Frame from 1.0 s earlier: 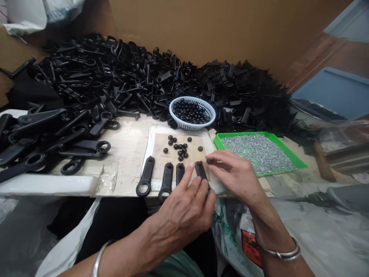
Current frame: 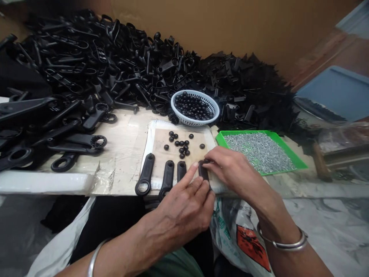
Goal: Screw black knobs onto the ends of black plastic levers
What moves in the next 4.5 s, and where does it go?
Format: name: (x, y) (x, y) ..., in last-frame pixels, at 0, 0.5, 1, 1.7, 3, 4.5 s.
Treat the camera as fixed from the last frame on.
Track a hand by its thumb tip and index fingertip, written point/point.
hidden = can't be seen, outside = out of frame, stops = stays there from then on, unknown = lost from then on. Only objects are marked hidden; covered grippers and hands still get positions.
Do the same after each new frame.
black round knob: (202, 146) (202, 146) (202, 146) (202, 146) (183, 163) (185, 163)
left hand: (207, 199)/(211, 194) (205, 199)/(207, 196) (205, 199)/(208, 196) (200, 198)/(205, 192) (185, 200)/(189, 196) (184, 200)/(189, 195)
right hand: (207, 163)/(207, 165) (208, 166)/(204, 153) (205, 163)/(204, 166) (210, 146)/(203, 144) (188, 168)/(190, 172) (186, 166)/(182, 162)

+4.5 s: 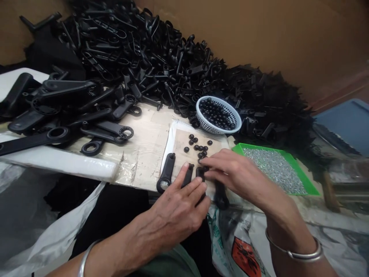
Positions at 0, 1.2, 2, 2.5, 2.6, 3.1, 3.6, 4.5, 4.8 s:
black round knob: (200, 161) (200, 161) (194, 171) (192, 171) stops
black round knob: (186, 149) (186, 149) (186, 149) (186, 149) (186, 149) (186, 149) (185, 150) (198, 188) (190, 191)
left hand: (202, 204)/(207, 200) (190, 201)/(193, 189) (192, 211)/(192, 196) (191, 209)/(192, 194) (191, 209)/(192, 195) (191, 209)/(192, 195) (189, 207)/(190, 196) (182, 195)/(192, 187) (181, 192)/(186, 191)
right hand: (207, 171)/(203, 167) (210, 160)/(208, 158) (197, 173)/(194, 168) (194, 174)/(195, 170) (193, 173)/(196, 171) (194, 173)/(200, 175) (189, 152)/(186, 151) (195, 190)/(186, 182) (189, 194)/(179, 194)

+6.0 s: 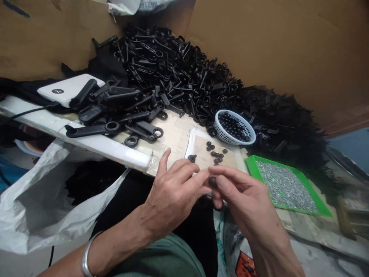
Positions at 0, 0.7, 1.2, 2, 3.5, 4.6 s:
black round knob: (213, 182) (225, 166) (198, 157) (195, 161) (198, 159) (198, 159)
left hand: (208, 185)/(208, 175) (187, 185)/(196, 185) (186, 187)/(193, 188) (188, 191)/(195, 190) unknown
right hand: (215, 176)/(210, 169) (227, 166)/(226, 166) (200, 159)/(196, 153) (197, 162)/(195, 164) (287, 195)/(282, 188) (273, 211)/(266, 210)

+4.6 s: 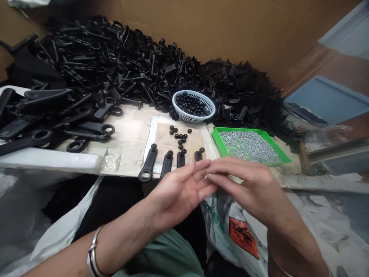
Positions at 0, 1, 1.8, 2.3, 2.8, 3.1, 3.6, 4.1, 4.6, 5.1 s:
handful of small silver screws: (206, 176) (196, 200) (196, 203) (197, 206) (193, 204) (188, 197) (187, 195) (184, 190) (181, 187) (178, 187)
left hand: (197, 161)/(214, 162) (197, 186)/(206, 186) (196, 188)/(207, 190) (198, 188)/(209, 192) (193, 185)/(206, 191) (184, 177)/(199, 183) (182, 176)/(198, 182) (175, 171)/(193, 177) (175, 171)/(190, 174) (171, 171)/(186, 174)
right hand: (217, 174)/(210, 175) (208, 148)/(206, 148) (214, 157)/(214, 162) (218, 157)/(216, 159) (194, 153)/(188, 153) (188, 148)/(185, 149) (186, 149)/(184, 149) (192, 148)/(190, 147) (206, 163)/(206, 165) (207, 159)/(207, 160)

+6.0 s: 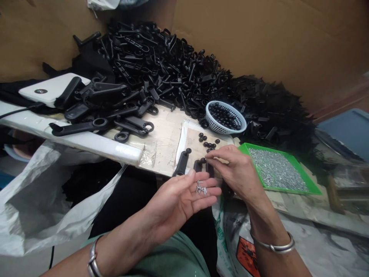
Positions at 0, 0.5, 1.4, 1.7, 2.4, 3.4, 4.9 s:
handful of small silver screws: (201, 189) (201, 185) (200, 187) (201, 191) (197, 198) (194, 196) hidden
left hand: (195, 172)/(208, 176) (191, 167)/(208, 172) (188, 164)/(213, 169) (197, 174)/(210, 175) (199, 180)/(209, 182) (198, 180)/(206, 183) (236, 199)/(249, 188)
right hand: (210, 158)/(206, 159) (214, 166)/(207, 165) (206, 181)/(196, 178) (209, 176)/(201, 175) (211, 161)/(207, 159) (192, 149)/(189, 149) (245, 189)/(236, 184)

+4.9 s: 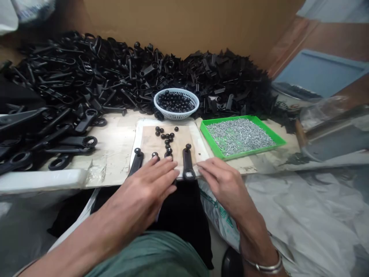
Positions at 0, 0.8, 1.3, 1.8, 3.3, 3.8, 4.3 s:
grey electric screwdriver: hidden (328, 150) outside (301, 140) (222, 104) (213, 105) (209, 106)
left hand: (176, 187)/(188, 171) (187, 180)/(195, 171) (183, 177)/(195, 172) (187, 182)/(194, 170) (190, 190)/(198, 177) (190, 192)/(197, 179) (190, 194)/(198, 178)
right hand: (202, 170)/(195, 168) (247, 144)/(244, 137) outside (348, 119)/(302, 110) (214, 99)/(220, 107) (209, 99)/(214, 105) (203, 105)/(209, 114)

